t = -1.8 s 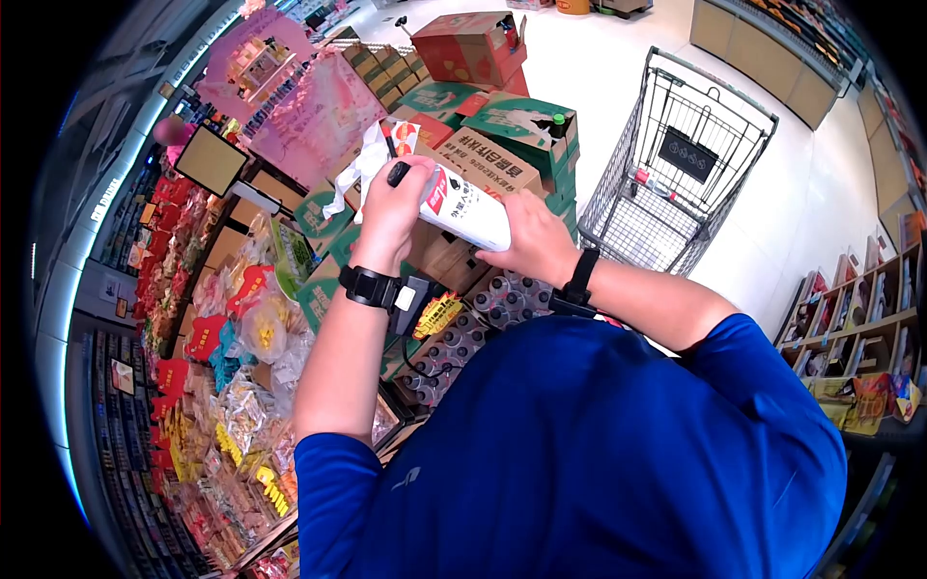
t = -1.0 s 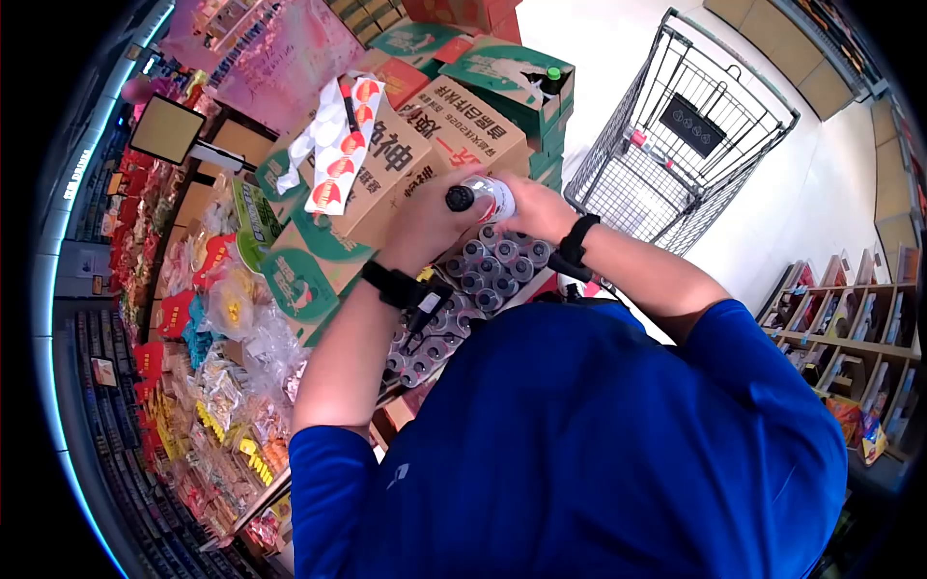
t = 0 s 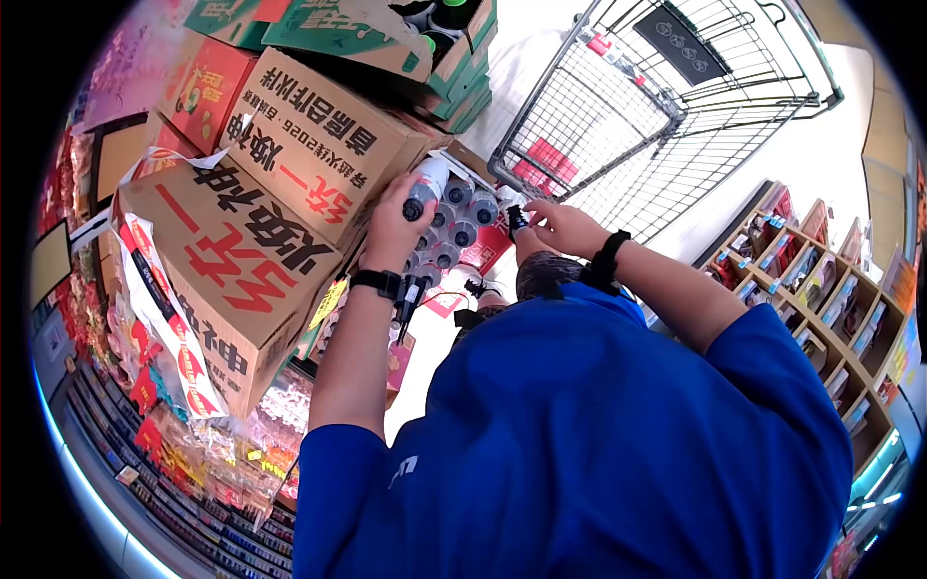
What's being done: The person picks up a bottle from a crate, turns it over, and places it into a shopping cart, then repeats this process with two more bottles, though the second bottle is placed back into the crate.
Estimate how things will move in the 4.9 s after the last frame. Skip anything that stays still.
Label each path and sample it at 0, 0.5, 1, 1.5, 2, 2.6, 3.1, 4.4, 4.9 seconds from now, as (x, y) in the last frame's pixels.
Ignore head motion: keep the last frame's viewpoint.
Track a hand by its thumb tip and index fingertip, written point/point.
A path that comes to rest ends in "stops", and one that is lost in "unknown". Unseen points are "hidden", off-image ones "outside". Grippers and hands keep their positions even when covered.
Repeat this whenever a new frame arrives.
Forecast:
white-label bottle with black cap: hidden hidden hidden (415, 197) (409, 210) (344, 499) (299, 554) (335, 360) (398, 233)
left hand: (431, 199)/(418, 171) (446, 192)/(437, 166) (445, 182)/(432, 163) (424, 199)/(416, 185) (403, 220)/(400, 211) (329, 564)/(276, 562) outside/(219, 557) (324, 398)/(301, 357) (397, 221)/(386, 205)
right hand: (538, 224)/(528, 209) (547, 215)/(536, 198) (556, 217)/(549, 205) (554, 216)/(549, 210) (526, 238)/(521, 222) (389, 444)/(352, 396) (348, 526)/(328, 503) (379, 332)/(348, 275) (552, 258)/(555, 233)

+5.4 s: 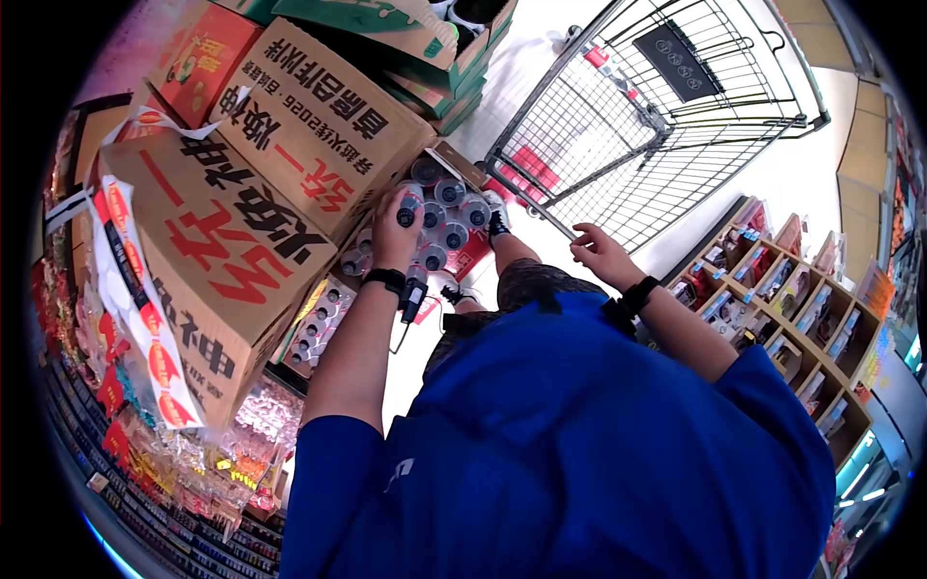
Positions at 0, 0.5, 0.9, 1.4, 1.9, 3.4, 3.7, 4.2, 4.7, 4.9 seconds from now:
white-label bottle with black cap: hidden hidden (386, 220) (375, 253) (362, 500) (399, 527) (399, 487) (382, 296) (377, 235) (384, 228)
left hand: (420, 204)/(406, 182) (421, 197)/(397, 177) (394, 224)/(382, 211) (374, 276)/(361, 258) (351, 572)/(344, 577) outside/(341, 574) (351, 536)/(342, 506) (360, 294)/(347, 278) (382, 234)/(356, 227) (393, 226)/(369, 222)
right hand: (573, 246)/(575, 226) (589, 247)/(588, 238) (580, 242)/(580, 236) (514, 278)/(511, 257) (399, 483)/(350, 449) (444, 529)/(381, 498) (443, 505)/(382, 467) (552, 304)/(543, 290) (590, 275)/(584, 269) (594, 268)/(589, 261)

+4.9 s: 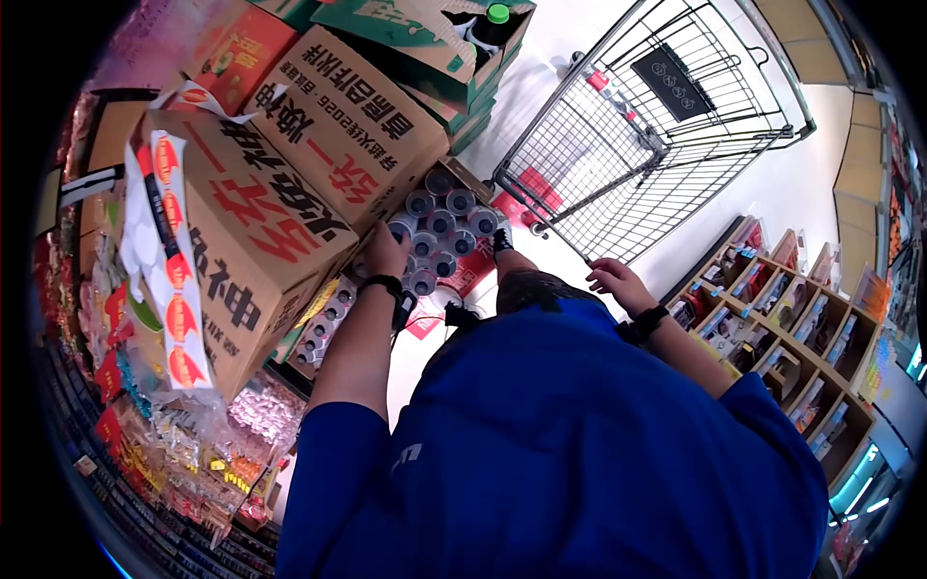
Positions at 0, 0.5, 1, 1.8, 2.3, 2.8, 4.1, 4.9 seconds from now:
white-label bottle with black cap: hidden hidden (381, 245) (330, 406) (332, 552) (336, 551) (337, 465) (369, 268)
left hand: (407, 227)/(385, 223) (408, 221)/(387, 220) (390, 247)/(377, 242) (311, 436)/(285, 435) (280, 576)/(267, 573) (237, 544)/(246, 525) (298, 489)/(283, 483) (373, 269)/(356, 267)
right hand: (595, 270)/(590, 265) (602, 255)/(598, 253) (594, 255)/(593, 251) (380, 390)/(325, 354) (379, 531)/(318, 506) (360, 574)/(321, 532) (387, 448)/(343, 411) (555, 301)/(553, 286)

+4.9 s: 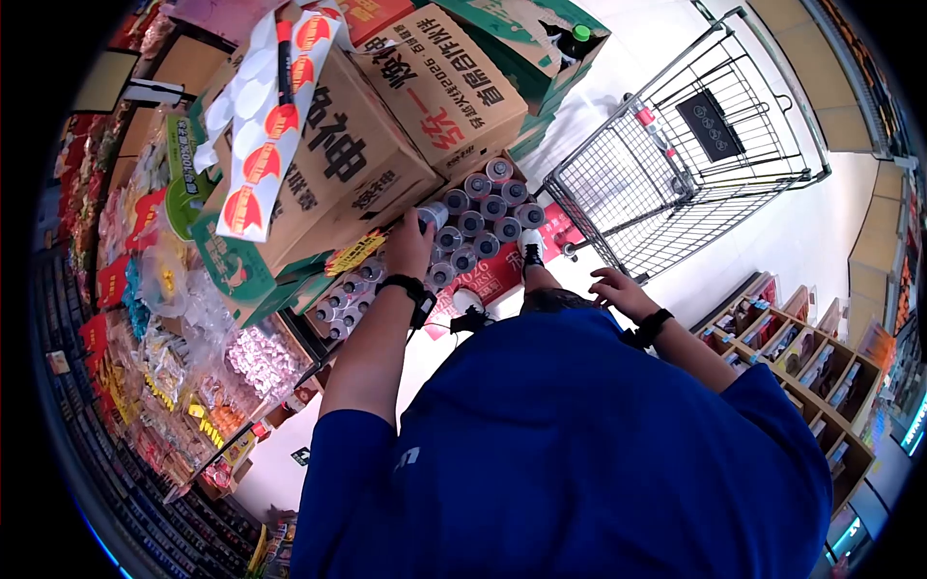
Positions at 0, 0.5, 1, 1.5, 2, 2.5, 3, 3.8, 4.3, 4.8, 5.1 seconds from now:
white-label bottle with black cap: hidden hidden hidden (409, 234) (341, 342) (293, 430) (319, 381) (402, 239) (412, 235) stops
left hand: (433, 220)/(416, 214) (443, 221)/(428, 210) (425, 226)/(411, 209) (411, 243)/(400, 229) (302, 379)/(275, 361) (202, 478)/(195, 469) (235, 433)/(228, 415) (398, 244)/(392, 228) (414, 233)/(409, 223) (402, 239)/(398, 239) (379, 295)/(377, 295)
right hand: (594, 283)/(592, 274) (618, 286)/(617, 280) (629, 261)/(627, 258) (609, 262)/(610, 257) (385, 324)/(359, 280) (327, 491)/(278, 425) (333, 427)/(307, 371) (597, 292)/(603, 277) (628, 305)/(632, 293) (649, 313)/(654, 302) (652, 333)/(652, 330)

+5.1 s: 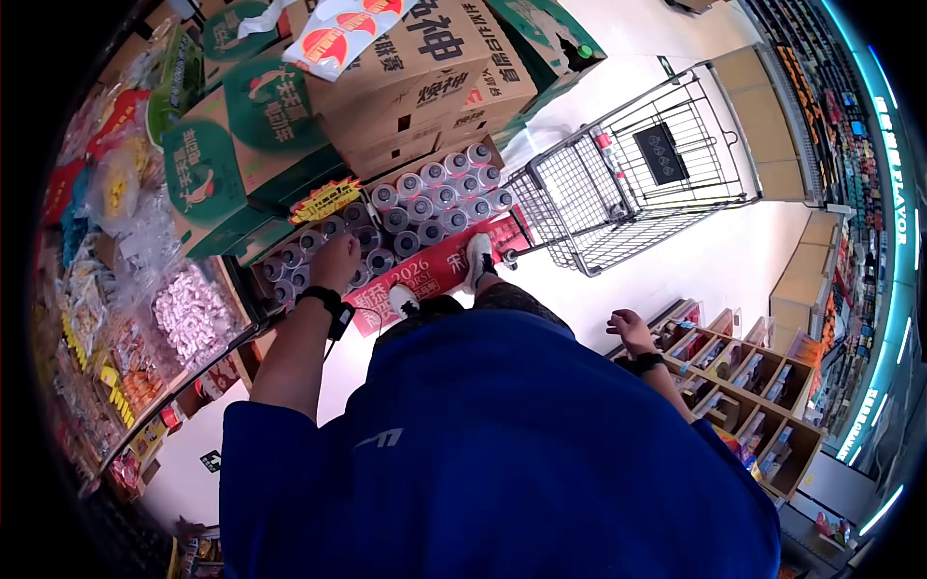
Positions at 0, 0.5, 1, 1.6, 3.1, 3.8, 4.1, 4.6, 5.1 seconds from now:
white-label bottle with black cap: (380, 261) (380, 261) (380, 261) (380, 261) (228, 295) (196, 365) (234, 438) (217, 354) (309, 365)
left hand: (356, 237)/(351, 240) (332, 358)/(329, 356) (307, 399)/(304, 391) (268, 385)/(272, 375) (247, 469)/(155, 357) (132, 428)/(128, 391) (182, 544)/(174, 512) (176, 384)/(180, 378) (262, 337)/(241, 332)
right hand: (613, 310)/(610, 310) (556, 276)/(552, 272) (479, 293)/(473, 270) (374, 279)/(373, 255) (298, 408)/(251, 318) (250, 404)/(232, 340) (257, 421)/(225, 385) (253, 419)/(214, 326) (310, 378)/(282, 347)

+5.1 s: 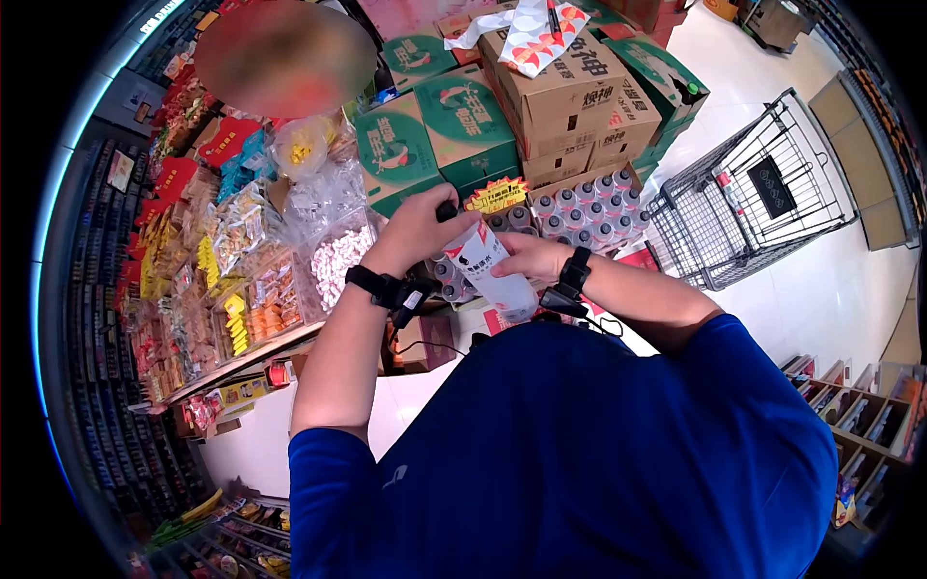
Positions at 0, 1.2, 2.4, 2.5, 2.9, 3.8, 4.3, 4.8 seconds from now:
white-label bottle with black cap: (488, 265) (546, 253) (538, 256) (538, 256) hidden hidden hidden hidden
white-label bottle with black cap: hidden hidden (522, 256) (521, 256) (518, 232) (411, 239) (436, 263) (482, 249)
left hand: (471, 209)/(451, 207) (544, 244)/(535, 239) (521, 267)/(513, 257) (521, 268)/(512, 259) (501, 246)/(487, 231) (352, 186)/(338, 195) (410, 206)/(383, 208) (467, 217)/(444, 219)
right hand: (489, 269)/(467, 249) (663, 306)/(659, 312) (653, 305)/(650, 311) (648, 303)/(645, 309) (574, 258)/(569, 258) (447, 267)/(434, 213) (441, 242)/(417, 217) (491, 252)/(472, 208)

